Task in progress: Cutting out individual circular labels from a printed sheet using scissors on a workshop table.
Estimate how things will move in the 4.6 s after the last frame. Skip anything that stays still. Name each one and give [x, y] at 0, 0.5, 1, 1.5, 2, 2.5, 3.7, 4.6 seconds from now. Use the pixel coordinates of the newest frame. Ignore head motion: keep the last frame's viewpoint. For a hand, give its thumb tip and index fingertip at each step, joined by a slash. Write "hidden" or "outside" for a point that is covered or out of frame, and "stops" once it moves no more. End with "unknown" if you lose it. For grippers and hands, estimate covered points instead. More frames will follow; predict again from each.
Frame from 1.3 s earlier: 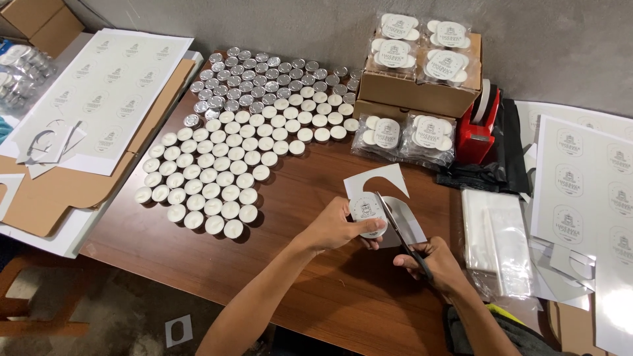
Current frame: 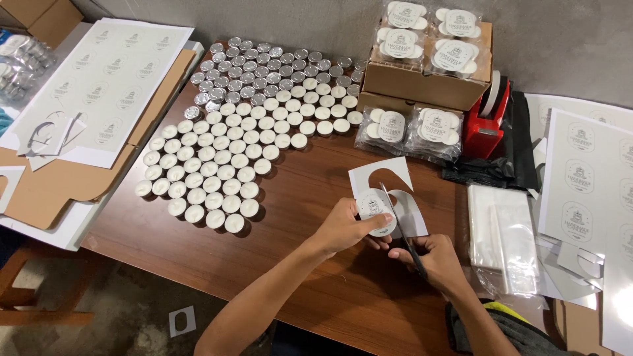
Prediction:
black-handled scissors: [405, 238] [408, 240] [407, 240] [415, 234] [452, 215] [442, 220] [446, 232] [446, 232]
oval printed label: [377, 212] [379, 217] [378, 219] [370, 216] [376, 217] [365, 208] [342, 206] [342, 206]
white paper piece with oval cutouts: [393, 193] [394, 197] [394, 197] [385, 200] [385, 200] [385, 200] [371, 202] [608, 223]
left hand: [391, 220]/[392, 224] [385, 207]/[390, 227] [387, 209]/[393, 230] [384, 210]/[389, 227] [385, 209]/[384, 221] [370, 199]/[371, 206] [322, 166]/[319, 184] [332, 174]/[332, 184]
right hand: [387, 251]/[407, 266] [392, 254]/[407, 268] [393, 256]/[412, 269] [398, 246]/[416, 263] [438, 237]/[454, 245] [446, 240]/[463, 240] [369, 223]/[411, 199] [596, 260]/outside

